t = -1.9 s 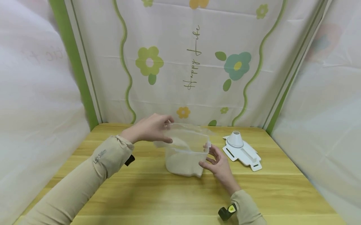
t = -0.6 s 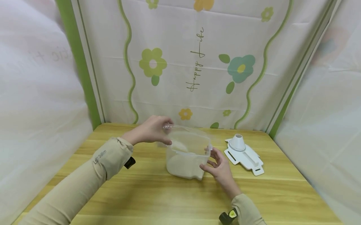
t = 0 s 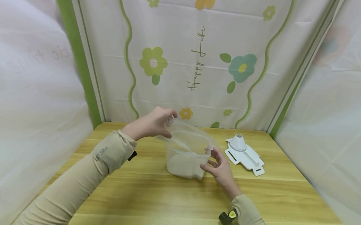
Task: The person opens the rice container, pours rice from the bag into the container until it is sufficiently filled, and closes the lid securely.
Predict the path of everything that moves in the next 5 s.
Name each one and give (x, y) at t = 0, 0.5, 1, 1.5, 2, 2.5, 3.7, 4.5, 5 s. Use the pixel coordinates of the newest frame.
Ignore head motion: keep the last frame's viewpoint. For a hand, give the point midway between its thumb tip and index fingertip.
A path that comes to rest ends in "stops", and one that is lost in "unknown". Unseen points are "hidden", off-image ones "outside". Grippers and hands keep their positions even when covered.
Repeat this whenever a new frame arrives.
clear plastic rice bag: (185, 136) (185, 136) (185, 135) (186, 135) (186, 133) (186, 131) (187, 128) (187, 127) (182, 128)
left hand: (173, 128) (176, 125) (173, 132) (175, 129) (177, 126) (177, 122) (177, 116) (177, 117) (169, 123)

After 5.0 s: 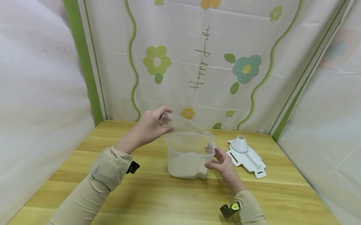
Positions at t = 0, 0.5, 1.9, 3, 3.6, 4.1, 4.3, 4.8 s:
clear plastic rice bag: (185, 128) (177, 127) (134, 138) (118, 149) (118, 154) (114, 156) stops
left hand: (173, 122) (167, 125) (125, 145) (106, 152) (105, 149) (122, 142) (137, 147) (160, 152)

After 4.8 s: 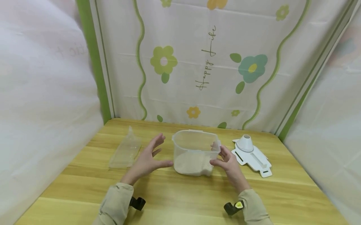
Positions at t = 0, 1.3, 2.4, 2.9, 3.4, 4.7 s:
left hand: (166, 149) (179, 150) stops
right hand: (213, 154) (213, 154) (240, 144) (255, 144) (259, 147) (255, 153)

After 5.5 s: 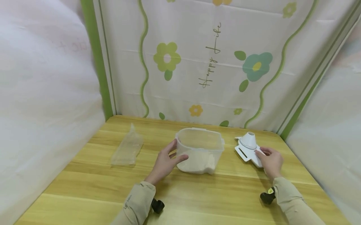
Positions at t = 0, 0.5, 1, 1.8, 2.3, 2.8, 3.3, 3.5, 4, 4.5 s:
white container lid with spout: (252, 151) (252, 149) (251, 145) (241, 138) (240, 136) (236, 133) (231, 131) (227, 131) (217, 132) (209, 135)
right hand: (259, 150) (261, 149) (261, 145) (249, 139) (249, 137) (247, 132) (243, 131) (240, 130) (229, 129) (219, 130)

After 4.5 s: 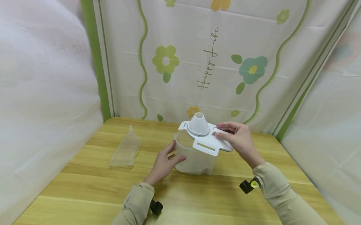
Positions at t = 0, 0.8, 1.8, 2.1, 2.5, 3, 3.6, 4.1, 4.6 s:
white container lid with spout: (207, 135) (199, 137) (197, 138) (197, 138) (198, 138) stops
left hand: (180, 149) (180, 148) (180, 148) (181, 148) (180, 148) (181, 148) (177, 147) (171, 139) (177, 136)
right hand: (217, 131) (206, 132) (204, 134) (205, 134) (213, 135) (217, 137) stops

